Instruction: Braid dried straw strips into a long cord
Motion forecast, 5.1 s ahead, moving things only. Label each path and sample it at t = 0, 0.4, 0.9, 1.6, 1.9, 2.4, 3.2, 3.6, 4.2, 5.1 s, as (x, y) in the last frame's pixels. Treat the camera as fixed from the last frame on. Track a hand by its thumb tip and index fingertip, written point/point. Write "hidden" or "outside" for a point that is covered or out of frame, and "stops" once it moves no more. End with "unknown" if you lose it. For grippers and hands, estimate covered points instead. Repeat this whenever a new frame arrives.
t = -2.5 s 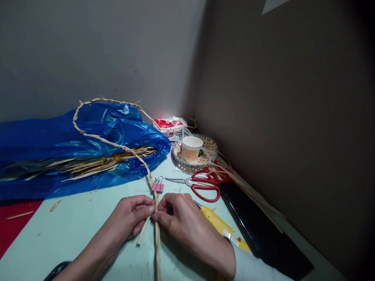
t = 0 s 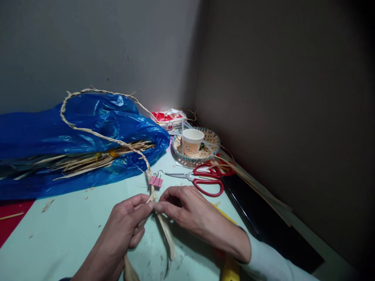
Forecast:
left hand: (161, 200)/(152, 209) (158, 198)/(156, 206) (160, 202)/(157, 208) (162, 208)/(158, 213) (157, 201)/(154, 216) (158, 200)/(151, 210) (152, 202)/(154, 210) (155, 200)/(154, 210) (156, 206)/(153, 212) (159, 211)/(153, 212)
right hand: (162, 206)/(163, 214) (167, 202)/(175, 218) (161, 227)/(151, 218) (157, 202)/(161, 209) (157, 202)/(158, 210) (159, 200)/(158, 207) (157, 202)/(159, 209) (159, 203)/(160, 209) (160, 204)/(161, 213) (158, 204)/(158, 208)

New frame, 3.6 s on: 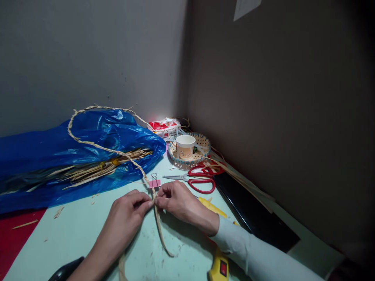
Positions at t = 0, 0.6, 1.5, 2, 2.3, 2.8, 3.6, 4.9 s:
left hand: (154, 200)/(154, 208) (155, 203)/(153, 210) (158, 208)/(154, 210) (157, 208)/(156, 215) (154, 206)/(153, 214) (155, 212)/(156, 217) (156, 205)/(151, 219) (166, 203)/(160, 207)
right hand: (158, 202)/(159, 207) (159, 203)/(160, 210) (157, 203)/(157, 207) (159, 204)/(158, 208) (159, 203)/(159, 207) (159, 202)/(159, 207) (157, 201)/(154, 207) (158, 205)/(159, 196)

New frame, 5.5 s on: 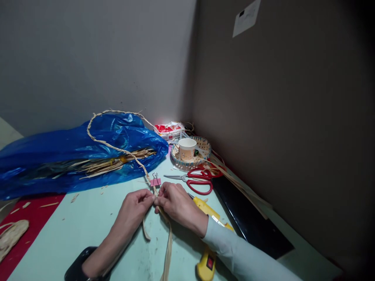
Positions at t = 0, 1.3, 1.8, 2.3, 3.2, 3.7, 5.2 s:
left hand: (158, 195)/(155, 205) (157, 199)/(150, 207) (155, 200)/(150, 209) (155, 203)/(157, 213) (162, 196)/(159, 204) (158, 198)/(153, 206) (158, 203)/(157, 210)
right hand: (160, 199)/(159, 200) (152, 198)/(157, 200) (154, 196)/(158, 209) (159, 198)/(157, 208) (156, 200)/(151, 211) (164, 199)/(165, 205) (156, 201)/(157, 213)

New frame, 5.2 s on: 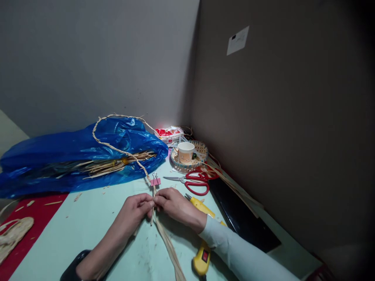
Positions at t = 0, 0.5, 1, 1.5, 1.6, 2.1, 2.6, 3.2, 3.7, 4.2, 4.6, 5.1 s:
left hand: (158, 201)/(157, 208) (156, 203)/(155, 216) (158, 198)/(156, 208) (162, 199)/(157, 209) (161, 199)/(155, 211) (161, 202)/(153, 216) (157, 201)/(151, 212) (158, 206)/(154, 222) (154, 213)/(158, 223) (160, 221)/(166, 222) (163, 202)/(158, 204) (161, 203)/(153, 210)
right hand: (156, 200)/(157, 211) (159, 200)/(155, 207) (158, 201)/(156, 207) (162, 201)/(159, 212) (162, 203)/(159, 212) (161, 212)/(160, 219) (160, 197)/(164, 205) (160, 204)/(159, 210) (157, 205)/(156, 211) (155, 206)/(157, 207) (151, 205)/(157, 207) (157, 208)/(159, 212)

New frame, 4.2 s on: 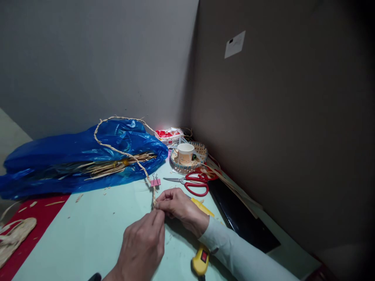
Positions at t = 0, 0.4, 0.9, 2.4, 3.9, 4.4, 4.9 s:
flat dried straw strip: (231, 187) (231, 187) (231, 187) (231, 187) (232, 181) (210, 214) (204, 245)
left hand: (160, 222)/(166, 222) (163, 203)/(158, 205) (161, 204)/(153, 211) (162, 203)/(155, 209) stops
right hand: (155, 206)/(157, 207) (151, 205)/(157, 207) (157, 208)/(159, 212) (178, 195)/(176, 201) (205, 157)/(210, 167) (176, 186)/(180, 195) (168, 211)/(173, 218)

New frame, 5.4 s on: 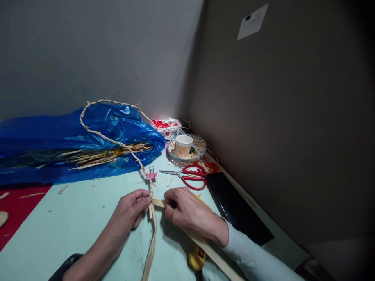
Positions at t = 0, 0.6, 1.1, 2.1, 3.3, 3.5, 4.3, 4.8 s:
flat dried straw strip: (200, 242) (201, 243) (210, 242) (174, 255) (191, 253) (190, 252) (197, 252) hidden
left hand: (156, 195)/(152, 202) (155, 190)/(148, 208) (158, 193)/(152, 205) unknown
right hand: (172, 208)/(173, 214) (173, 207)/(178, 211) (175, 205)/(173, 206) (152, 210)/(150, 212) (155, 199)/(153, 206) (152, 201)/(152, 208) (161, 203)/(157, 213) (162, 208)/(159, 211)

